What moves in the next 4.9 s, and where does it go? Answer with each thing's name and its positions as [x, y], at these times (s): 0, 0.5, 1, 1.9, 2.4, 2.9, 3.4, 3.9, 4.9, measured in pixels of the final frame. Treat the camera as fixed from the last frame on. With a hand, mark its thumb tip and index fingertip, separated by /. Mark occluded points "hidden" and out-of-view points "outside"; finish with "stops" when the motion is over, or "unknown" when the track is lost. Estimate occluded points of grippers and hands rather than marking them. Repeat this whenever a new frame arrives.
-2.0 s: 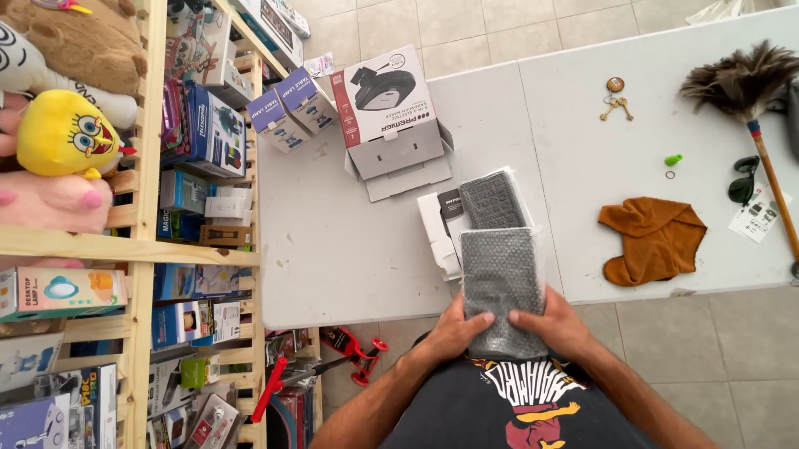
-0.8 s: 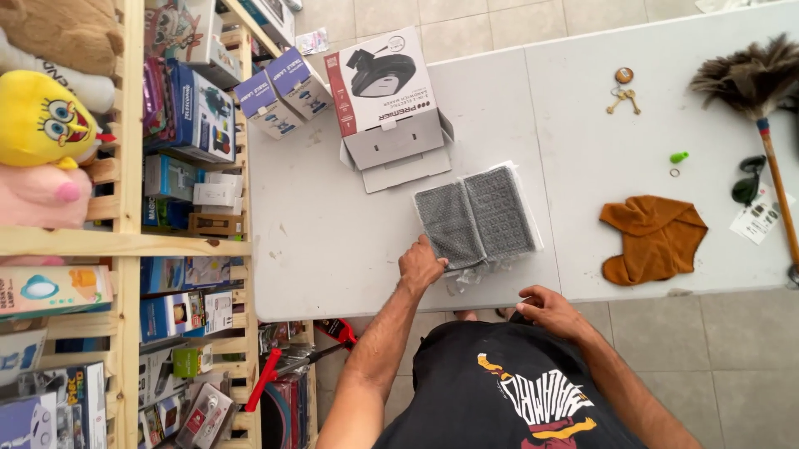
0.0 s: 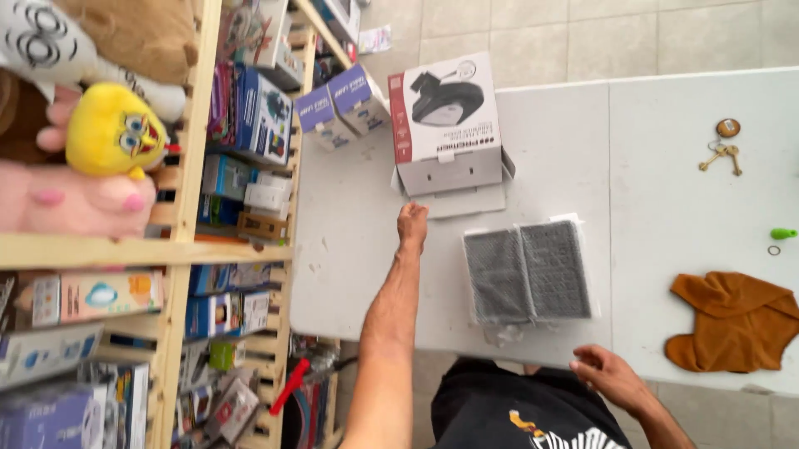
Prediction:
Premier sandwich maker box: [447, 128] [448, 130] [446, 131] [457, 125] [458, 131] [463, 131] [465, 135] [468, 135] [483, 143]
left hand: [425, 207]/[415, 203] [420, 193]/[416, 189] [411, 213]/[421, 212] [434, 187]/[432, 151] [436, 210]/[423, 174] [429, 167]/[422, 161] [428, 167]/[422, 162] [430, 168]/[424, 164] [442, 171]/[436, 181]
right hand: [573, 363]/[573, 354] [536, 368]/[540, 362] [537, 380]/[541, 375] [571, 344]/[585, 343] [551, 271]/[573, 267] [557, 280]/[566, 263] [554, 276]/[565, 255] [560, 280]/[566, 258] [598, 305]/[591, 298]

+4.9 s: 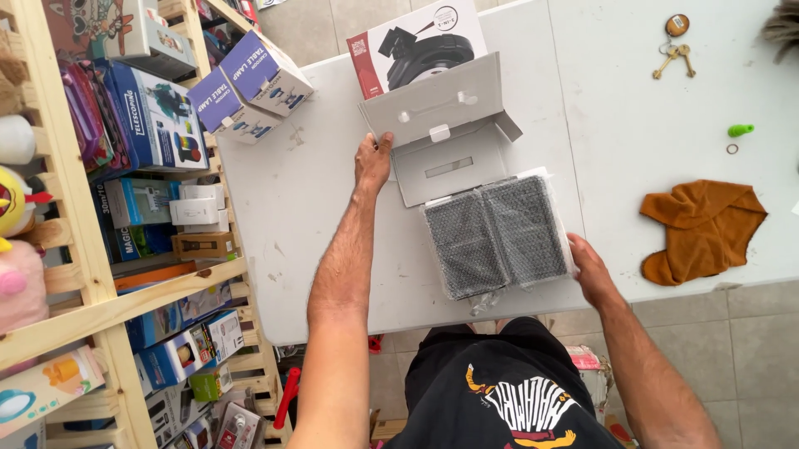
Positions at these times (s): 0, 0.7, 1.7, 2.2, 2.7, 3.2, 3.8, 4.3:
Premier sandwich maker box: [427, 92] [425, 89] [426, 88] [425, 90] [429, 94] [429, 92] [429, 93] [435, 111]
bubble-wrapped grill plate: [466, 244] [461, 243] [461, 244] [457, 249] [449, 228] [451, 207] [445, 204] [453, 232]
bubble-wrapped waffle plate: [526, 229] [522, 229] [520, 221] [519, 220] [514, 197] [511, 181] [504, 178] [509, 205]
left hand: [389, 136]/[385, 148] [386, 137]/[382, 146] [385, 135]/[381, 144] [385, 134]/[381, 143] [391, 141]/[387, 151] [397, 147]/[393, 160] [397, 150]/[390, 158] [411, 196]/[411, 199]
right hand: [581, 240]/[571, 233] [498, 286]/[503, 266] [493, 272]/[493, 257] [500, 274]/[495, 260] [495, 255]/[488, 239] [492, 242]/[488, 230] [488, 252]/[495, 232] [530, 168]/[536, 148]

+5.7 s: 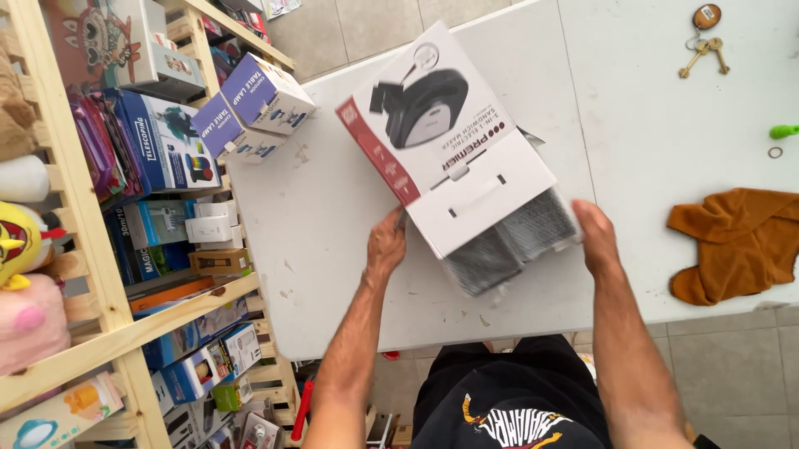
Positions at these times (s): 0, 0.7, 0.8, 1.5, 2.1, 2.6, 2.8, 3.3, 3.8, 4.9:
Premier sandwich maker box: [437, 135] [436, 216] [438, 214] [431, 208] [436, 211] [453, 213] [471, 217] [463, 219] stops
bubble-wrapped grill plate: [481, 259] [567, 254] [572, 252] [576, 238] [588, 242] [588, 242] [588, 242] [588, 242] [584, 280] [569, 277]
bubble-wrapped waffle plate: [539, 224] [579, 190] [584, 186] [588, 172] [598, 177] [598, 177] [598, 177] [598, 177] [588, 223] [578, 209]
left hand: [399, 227]/[407, 208] [435, 276]/[433, 277] [368, 225]/[348, 210] [364, 183]/[367, 184] [369, 186]/[377, 188] [376, 202]/[379, 202] [393, 197]/[402, 199] [383, 202]/[387, 197] [457, 185]/[451, 150] [456, 181]/[448, 148]
right hand: [581, 203]/[573, 198] [615, 179]/[614, 157] [612, 189]/[612, 156] [584, 185]/[602, 154] [587, 192]/[582, 149] [534, 170]/[509, 160] [520, 188]/[500, 179] [633, 326]/[636, 303] [486, 302]/[494, 290] [537, 293]/[598, 269]

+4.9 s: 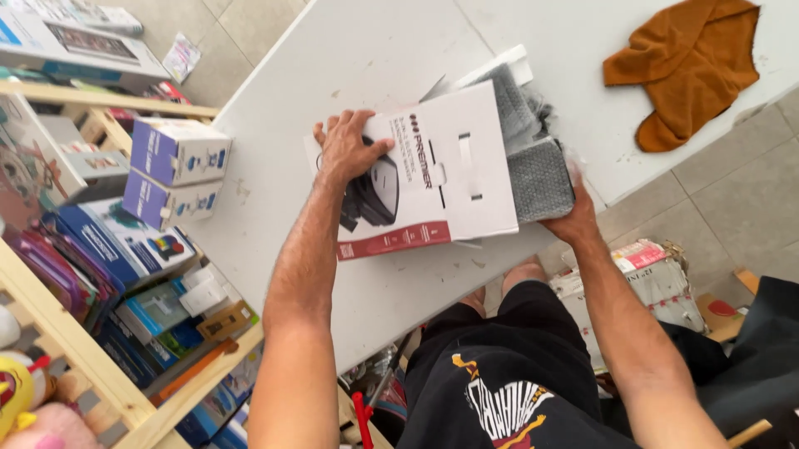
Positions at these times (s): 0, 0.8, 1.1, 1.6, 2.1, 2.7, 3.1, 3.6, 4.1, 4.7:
Premier sandwich maker box: [412, 177] [414, 176] [418, 170] [413, 166] [413, 166] [413, 175] [421, 160] [422, 160] [421, 167] [433, 245]
bubble-wrapped grill plate: [539, 181] [528, 197] [528, 197] [519, 185] [513, 178] hidden hidden hidden hidden hidden
bubble-wrapped waffle plate: [516, 110] [503, 124] [503, 124] [496, 139] [483, 116] hidden hidden hidden hidden hidden
sandwich maker in white foam packing: [538, 115] [527, 128] [533, 123] [523, 135] [477, 130] stops
left hand: [392, 143]/[371, 115] [392, 148]/[365, 123] [390, 140]/[371, 101] [528, 79]/[505, 84] [316, 144]/[299, 126] [329, 202]/[349, 206] [344, 191]/[367, 200] [342, 192]/[357, 198] [387, 112]/[376, 102] [397, 242]/[381, 245]
right hand: [525, 213]/[575, 161] [525, 61]/[513, 51] [587, 124]/[591, 101] [507, 220]/[520, 201] [558, 146]/[561, 121] [514, 108]/[490, 80] [490, 119]/[485, 107] [510, 159]/[513, 158] [464, 252]/[472, 228] [456, 223]/[478, 186]

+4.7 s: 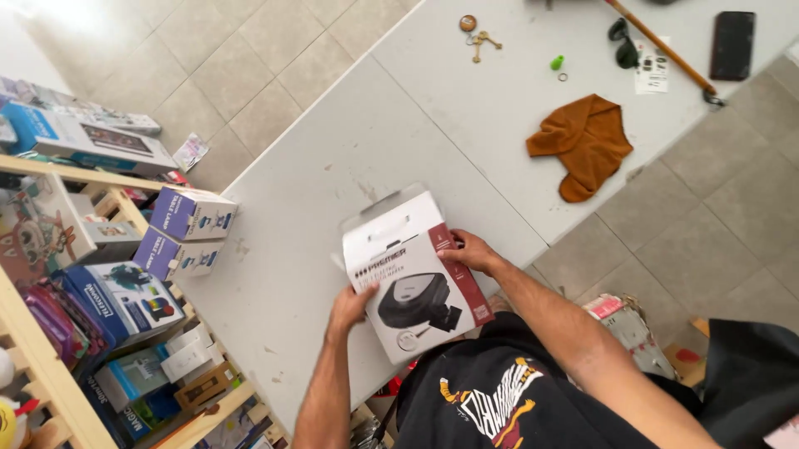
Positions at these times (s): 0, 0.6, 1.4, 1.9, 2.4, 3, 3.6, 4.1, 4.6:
Premier sandwich maker box: [412, 277] [391, 236] [385, 274] [405, 252] [375, 275] [345, 293] [358, 275] [365, 269] [357, 278]
left hand: [381, 283]/[368, 291] [377, 269]/[338, 253] outside outside/[724, 416] outside/[608, 426] [361, 273]/[353, 248] [358, 262]/[341, 239] [377, 233]/[384, 221] [361, 252]/[359, 240]
right hand: [430, 258]/[447, 232] [437, 248]/[451, 220] [499, 165]/[500, 137] [436, 215]/[417, 188] [485, 279]/[465, 253] [470, 199]/[456, 178] [469, 185]/[467, 182] [451, 193]/[466, 131] [457, 217]/[450, 194]

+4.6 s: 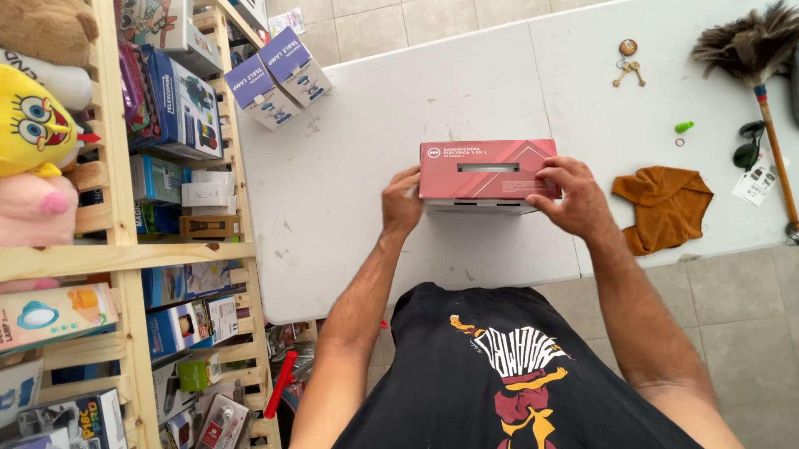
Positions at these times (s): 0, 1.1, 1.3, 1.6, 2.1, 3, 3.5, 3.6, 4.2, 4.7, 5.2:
left hand: [424, 185]/[431, 173] [445, 211]/[451, 201] [443, 214]/[450, 201] [444, 220]/[451, 202] [459, 213]/[465, 181] [463, 203]/[465, 183] [465, 201]/[467, 183] [465, 201]/[467, 184] [466, 216]/[467, 190] [473, 216]/[467, 190] [475, 209]/[468, 192]
right hand: [530, 200]/[538, 177] [508, 174]/[513, 154] [491, 172]/[490, 148] [505, 126]/[500, 130] [502, 246]/[502, 218] [485, 204]/[475, 211] [485, 204]/[474, 211] [484, 205]/[475, 211] [485, 208]/[474, 214] [483, 208]/[476, 221] [479, 184]/[487, 174]

